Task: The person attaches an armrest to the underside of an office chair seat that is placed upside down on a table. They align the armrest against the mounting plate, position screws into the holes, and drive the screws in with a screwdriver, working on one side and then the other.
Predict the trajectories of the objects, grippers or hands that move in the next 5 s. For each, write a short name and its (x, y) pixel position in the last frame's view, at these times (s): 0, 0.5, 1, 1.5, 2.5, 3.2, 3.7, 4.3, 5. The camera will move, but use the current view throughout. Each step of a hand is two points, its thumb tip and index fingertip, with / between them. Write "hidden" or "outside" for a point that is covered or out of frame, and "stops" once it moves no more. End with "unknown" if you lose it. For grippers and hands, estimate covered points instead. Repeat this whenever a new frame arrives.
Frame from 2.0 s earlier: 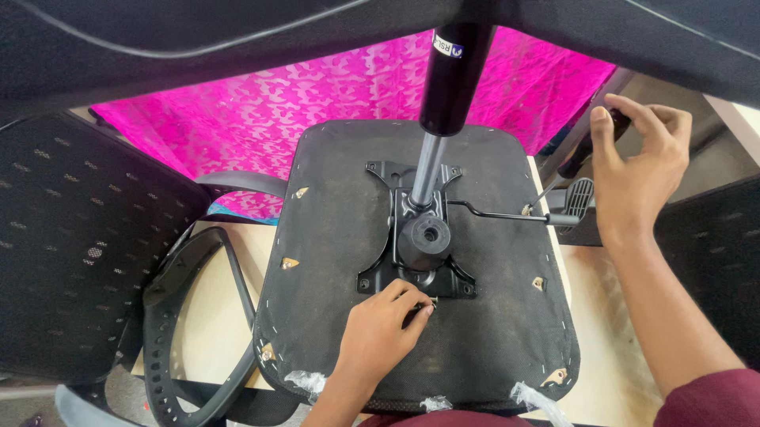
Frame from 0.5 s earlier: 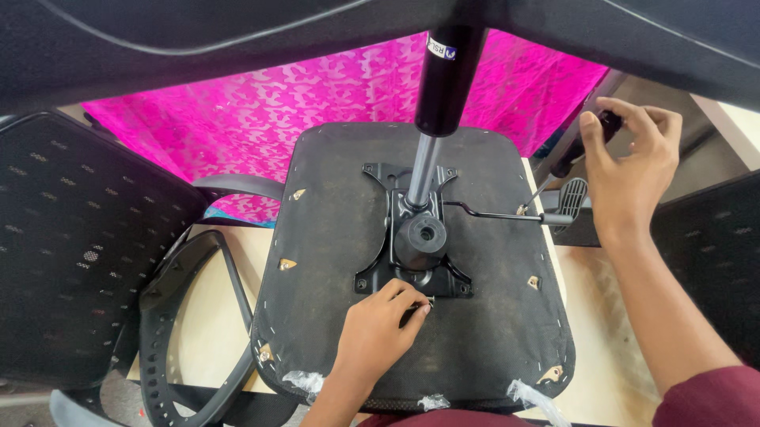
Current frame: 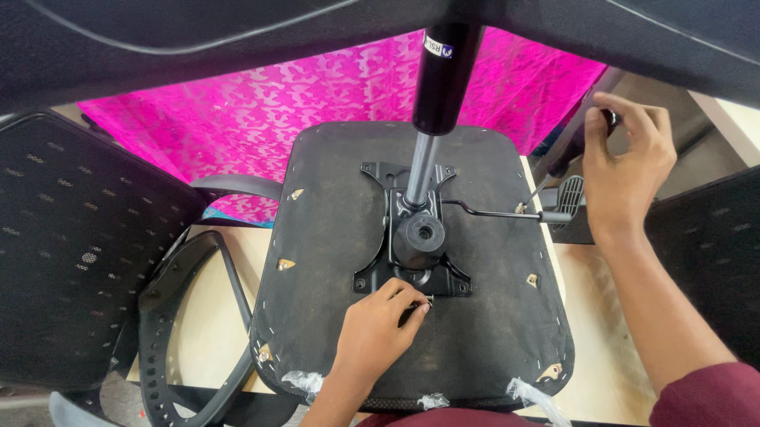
right hand: (595, 113)/(596, 98) (606, 115)/(604, 84) (590, 111)/(599, 100) (590, 114)/(598, 103) (596, 108)/(601, 92) (606, 107)/(615, 77) (586, 119)/(602, 105) (607, 113)/(613, 87) (589, 119)/(601, 107)

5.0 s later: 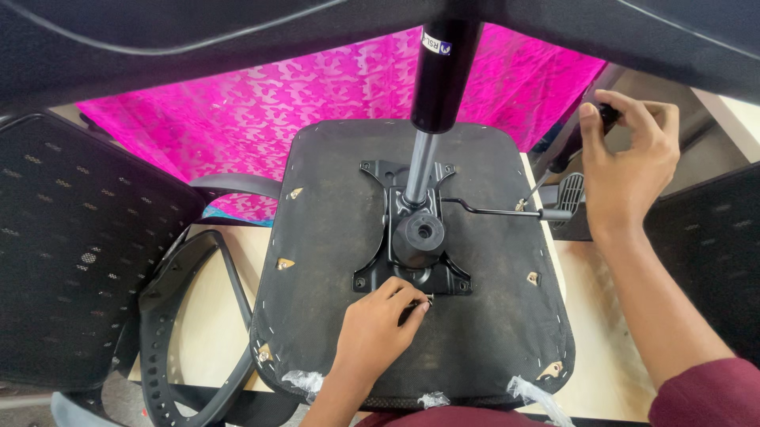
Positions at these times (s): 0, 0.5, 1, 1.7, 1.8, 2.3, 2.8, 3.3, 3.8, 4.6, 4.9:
right hand: (589, 117)/(602, 105) (596, 110)/(600, 96) (609, 110)/(615, 84) (593, 114)/(603, 99) (598, 112)/(600, 95) (611, 110)/(621, 78) (611, 109)/(616, 84) (594, 112)/(600, 97) (594, 112)/(602, 98) (590, 117)/(603, 98) (602, 108)/(604, 90)

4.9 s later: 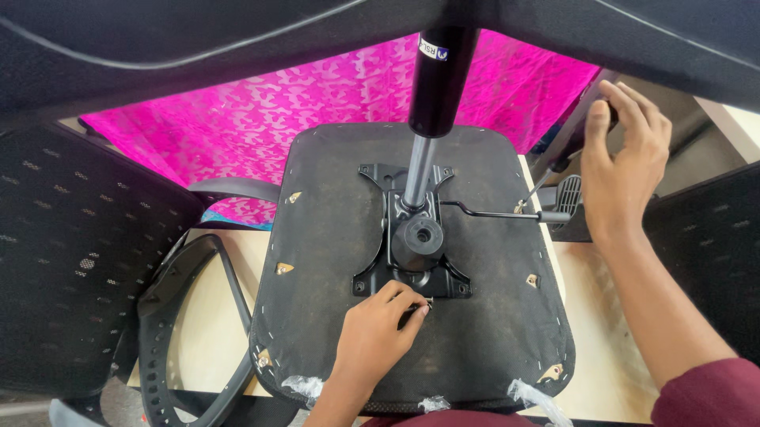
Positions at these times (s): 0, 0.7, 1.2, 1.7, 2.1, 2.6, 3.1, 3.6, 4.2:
left hand: (425, 308)/(421, 306) (425, 309)/(420, 306) (424, 307)/(420, 305) (425, 307)/(421, 305) (425, 309)/(420, 306) (426, 308)/(421, 306) (552, 251)/(550, 230) (543, 211)/(520, 203) (515, 208)/(510, 202)
right hand: (600, 108)/(602, 90) (612, 114)/(618, 86) (598, 113)/(600, 91) (589, 117)/(601, 103) (593, 118)/(601, 104) (597, 110)/(605, 93) (618, 103)/(615, 83) (628, 118)/(616, 101) (628, 126)/(617, 108)

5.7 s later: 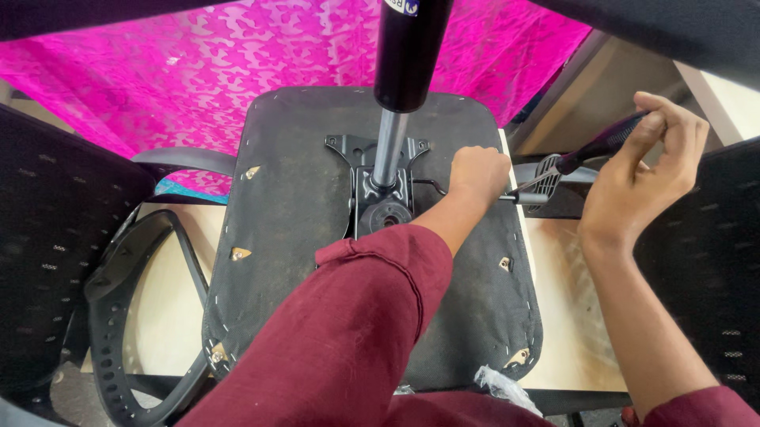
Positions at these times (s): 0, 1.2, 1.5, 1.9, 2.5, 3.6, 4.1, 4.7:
black-handled screwdriver: (571, 160) (563, 287) (558, 310) (555, 315) (561, 325) (564, 325) (468, 242) (198, 325)
black office chair seat with gas lift and base: (379, 240) (379, 240) (379, 240) (379, 240) (381, 259) (383, 255) (366, 275) (359, 274)
left hand: (493, 171)/(493, 176) (497, 176)/(478, 174) (517, 208)/(501, 196) (400, 312)/(393, 303) (366, 305)/(355, 290) (281, 267)/(239, 237) (244, 323)/(234, 307) (232, 357)/(223, 348)
right hand: (659, 121)/(633, 112) (553, 204)/(549, 218) (525, 238)/(524, 249) (520, 242)/(528, 243) (520, 248)/(544, 239) (531, 242)/(546, 238) (473, 172)/(481, 137) (166, 296)/(188, 266)

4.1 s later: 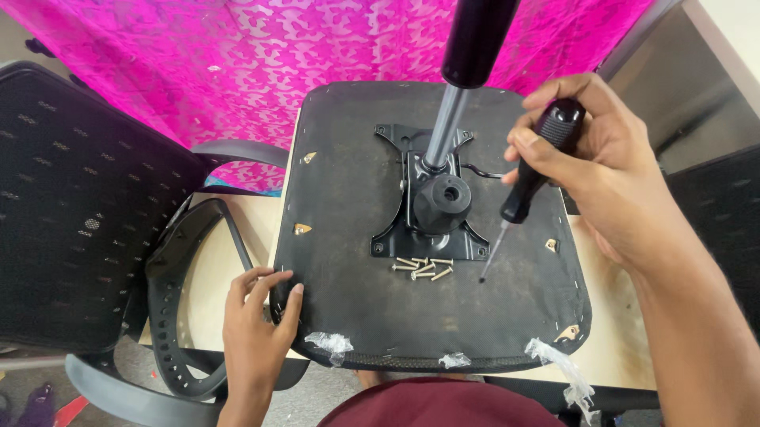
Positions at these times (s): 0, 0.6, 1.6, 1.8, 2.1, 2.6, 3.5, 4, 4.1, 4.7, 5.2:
black-handled screwdriver: (520, 199) (291, 268) (279, 269) (273, 273) (253, 290) (240, 293) (239, 281) (240, 269) (238, 271) (234, 281) (252, 284)
left hand: (298, 291)/(288, 277) (288, 321)/(280, 314) (290, 322)/(280, 312) (289, 326)/(281, 314) (285, 327)/(272, 320) (283, 332)/(272, 316) (289, 327)/(279, 309) (289, 323)/(278, 303) (288, 323)/(277, 308) (291, 325)/(274, 306) (291, 321)/(273, 300)
right hand: (525, 136)/(533, 106) (266, 242)/(283, 217) (240, 281)/(253, 255) (235, 291)/(246, 262) (227, 310)/(212, 268) (208, 318)/(173, 263) (223, 297)/(201, 252) (235, 279)/(207, 240) (239, 272)/(207, 226) (215, 294)/(204, 253) (234, 294)/(221, 257)

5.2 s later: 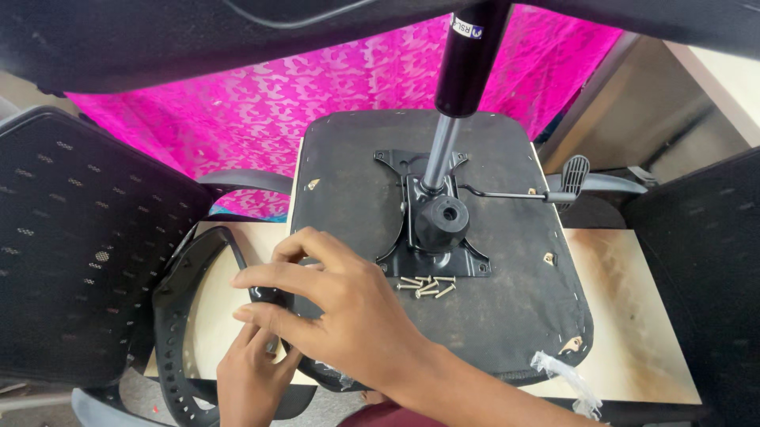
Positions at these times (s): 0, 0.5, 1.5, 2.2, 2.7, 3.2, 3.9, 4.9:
black-handled screwdriver: (271, 304) (270, 304) (294, 285) (297, 292) (292, 307) (295, 303) (300, 301) (285, 292)
left hand: (303, 341)/(284, 320) (296, 346)/(282, 323) (309, 340)/(295, 329) (283, 276)/(273, 242) (335, 239)/(335, 209) (333, 238)/(329, 207) (327, 239)/(325, 211) (333, 243)/(331, 214)
right hand: (255, 314)/(241, 280) (252, 314)/(226, 278) (282, 248)/(261, 214) (288, 268)/(265, 231) (282, 288)/(251, 245) (286, 290)/(259, 246) (292, 285)/(268, 239) (277, 305)/(254, 259)

